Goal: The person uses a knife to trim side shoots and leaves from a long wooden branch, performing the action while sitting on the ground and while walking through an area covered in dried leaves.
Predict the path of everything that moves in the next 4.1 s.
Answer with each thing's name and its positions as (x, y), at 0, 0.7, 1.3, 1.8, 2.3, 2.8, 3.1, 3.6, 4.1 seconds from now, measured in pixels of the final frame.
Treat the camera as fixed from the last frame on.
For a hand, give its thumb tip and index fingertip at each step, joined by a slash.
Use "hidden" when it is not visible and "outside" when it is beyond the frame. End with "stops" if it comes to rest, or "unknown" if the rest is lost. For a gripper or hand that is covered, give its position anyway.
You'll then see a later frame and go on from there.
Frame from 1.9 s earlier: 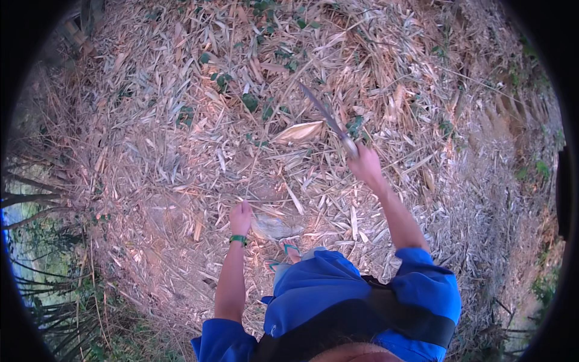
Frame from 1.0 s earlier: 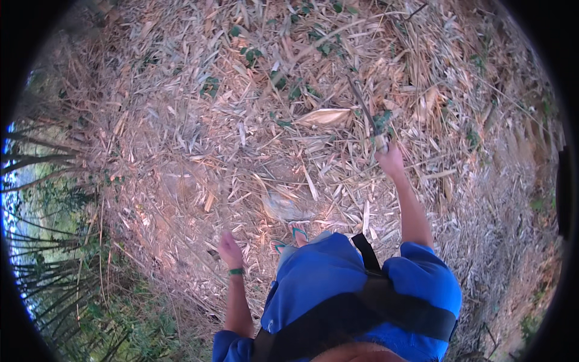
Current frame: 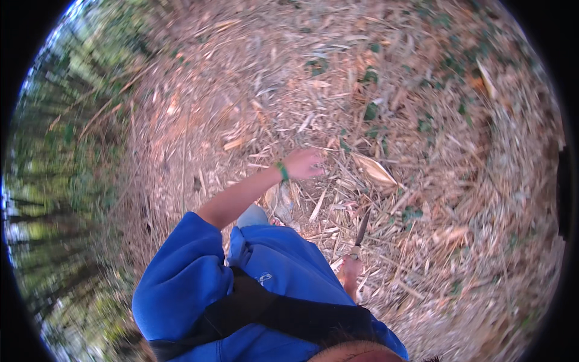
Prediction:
cleaver knife with wooden handle: (359, 237) (275, 160) (253, 117) (254, 110) (256, 100) (249, 97) (245, 97) (252, 96) (252, 95)
long forked bamboo branch: hidden hidden (214, 102) (214, 102) (230, 115) (238, 114) (226, 108) (210, 128) (210, 128)
left hand: (322, 173)/(322, 159) (191, 260)/(193, 263) (184, 191)/(181, 197) (206, 146)/(197, 148) (208, 141)/(200, 141) (212, 132)/(208, 136) (201, 126)/(197, 130) (236, 119)/(226, 120) (260, 118)/(252, 116)
right hand: (345, 256)/(346, 260) (280, 175)/(284, 178) (250, 132)/(252, 133) (248, 123)/(251, 123) (250, 115)/(253, 112) (245, 110)/(247, 108) (242, 110)/(243, 108) (247, 109)/(249, 107) (250, 108)/(252, 106)

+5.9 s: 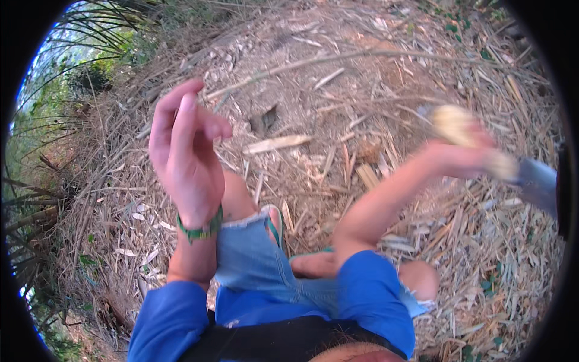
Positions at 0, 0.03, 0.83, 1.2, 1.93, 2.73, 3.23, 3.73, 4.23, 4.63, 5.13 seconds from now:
cleaver knife with wooden handle: (520, 172) (469, 160) (394, 103) (347, 95) (365, 78) (304, 121) (403, 136) (425, 166) (422, 203) (423, 213) (440, 193)
long forked bamboo branch: (380, 100) (380, 100) (380, 100) (380, 100) (380, 100) (380, 100) (380, 100) (380, 100) (380, 100) (407, 133) outside
left hand: (188, 104)/(194, 83) (187, 103)/(193, 80) (135, 124)/(141, 98) (224, 107)/(227, 96) (299, 220)/(304, 195) (329, 224)/(343, 197) (340, 214)/(351, 189) (337, 116)/(335, 89) (367, 125)/(369, 101) (370, 115)/(365, 110) outside
right hand: (462, 124)/(459, 122) (414, 121)/(412, 119) (319, 89)/(320, 92) (332, 103)/(331, 108) (343, 93)/(347, 92) (291, 135)/(299, 131) (386, 135)/(389, 140) (402, 170)/(406, 172) (397, 207)/(400, 209) (400, 211)/(402, 214) (409, 191)/(412, 192)

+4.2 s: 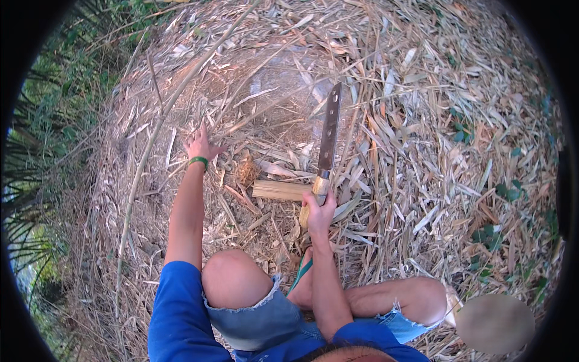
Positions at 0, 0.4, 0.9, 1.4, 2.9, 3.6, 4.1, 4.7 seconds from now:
cleaver knife with wooden handle: (326, 163) (335, 170) (324, 146) (192, 207) (198, 218) (189, 195) (184, 203) (105, 201)
long forked bamboo branch: (267, 107) (274, 108) (44, 96) (33, 208) (303, 253) (335, 240) (70, 331) (180, 336)
short pale bamboo stick: hidden hidden hidden (70, 273) (107, 305) stops
left hand: (223, 149)/(206, 128) (211, 146)/(205, 145) (41, 150)/(51, 163) (32, 230)/(46, 233) (124, 255)/(122, 253) (254, 292)/(245, 278) (71, 320)/(71, 325) outside
right hand: (308, 192)/(313, 189) (313, 194)/(318, 192) (295, 180)/(300, 176) (208, 245)/(209, 233) (209, 240)/(215, 234) (219, 235)/(224, 231) (195, 227)/(204, 223) (126, 222)/(132, 212)

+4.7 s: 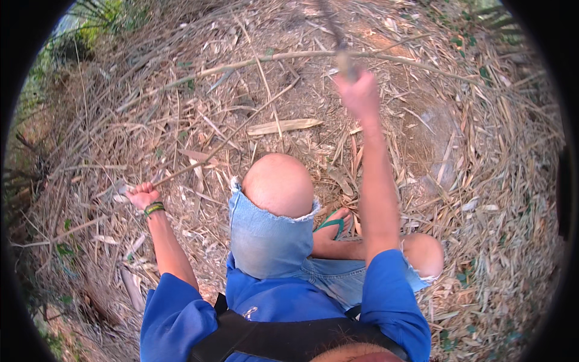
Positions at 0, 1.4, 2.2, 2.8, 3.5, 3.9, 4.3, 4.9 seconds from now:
cleaver knife with wooden handle: (342, 50) (311, 19) outside (271, 41) (308, 112) (330, 129) (340, 124) (355, 137)
long forked bamboo branch: (172, 176) (165, 198) (171, 207) (158, 223) hidden hidden hidden hidden
short pale bamboo stick: (262, 77) (262, 77) (262, 77) (262, 77) (262, 77) (262, 77) (250, 72) (231, 90)
left hand: (122, 193)/(135, 196) (126, 209)/(140, 214) (129, 214)/(143, 222) (104, 254)/(120, 256) (69, 55)/(86, 52) (284, 126)/(287, 130) (297, 122)/(288, 127) (243, 116)/(244, 126)
right hand: (336, 77)/(342, 79) (314, 52)/(320, 52) (284, 41)/(296, 35) (287, 75)/(293, 74) (308, 139)/(313, 142) (328, 157)/(332, 159) (328, 147)/(330, 151) (341, 156)/(347, 154)

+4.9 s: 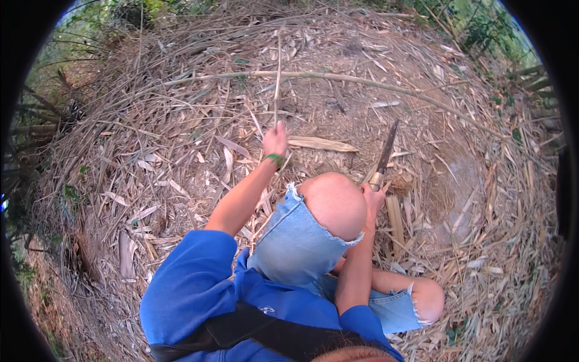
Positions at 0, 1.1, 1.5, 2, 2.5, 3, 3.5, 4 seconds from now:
cleaver knife with wooden handle: (382, 167) (363, 177) (366, 181) (369, 185) (364, 184) (363, 176) (358, 172) (359, 148)
thin dry twig: hidden hidden (445, 195) (445, 195) (448, 200) (430, 177) (430, 177) (428, 152)
left hand: (281, 123)/(279, 134) (359, 113)/(363, 90) (408, 146)/(423, 122) (408, 170)/(428, 157) (426, 181)/(417, 177) outside (398, 126)/(396, 117) (414, 190)/(411, 190)
right hand: (365, 183)/(371, 183) (347, 183)/(351, 188) (344, 195)/(347, 199) (346, 193)/(347, 196) (344, 192)/(347, 194) (341, 189)/(346, 193) (331, 187)/(344, 190) (327, 190)/(341, 190)

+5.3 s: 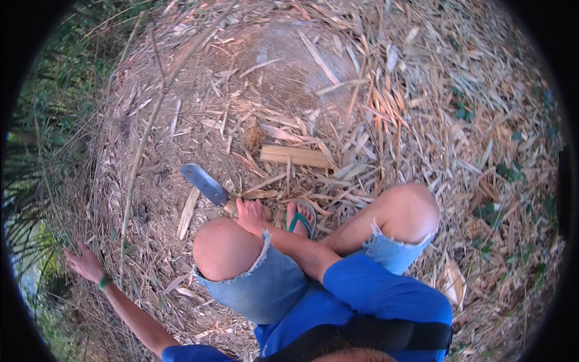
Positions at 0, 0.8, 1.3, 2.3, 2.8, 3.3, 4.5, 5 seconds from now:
bunch of dry bamboo shoots with leaves: (385, 104) (385, 104) (409, 93) (441, 87) hidden hidden hidden hidden
left hand: (80, 236)/(66, 242) (194, 203)/(172, 195) (199, 222)/(176, 214) (178, 206)/(152, 193) (129, 296)/(87, 261) (130, 351)/(109, 316) outside outside
right hand: (236, 216)/(241, 201) (380, 131)/(390, 120) (399, 133)/(407, 132) (431, 134)/(438, 142) (524, 202)/(524, 208) unknown

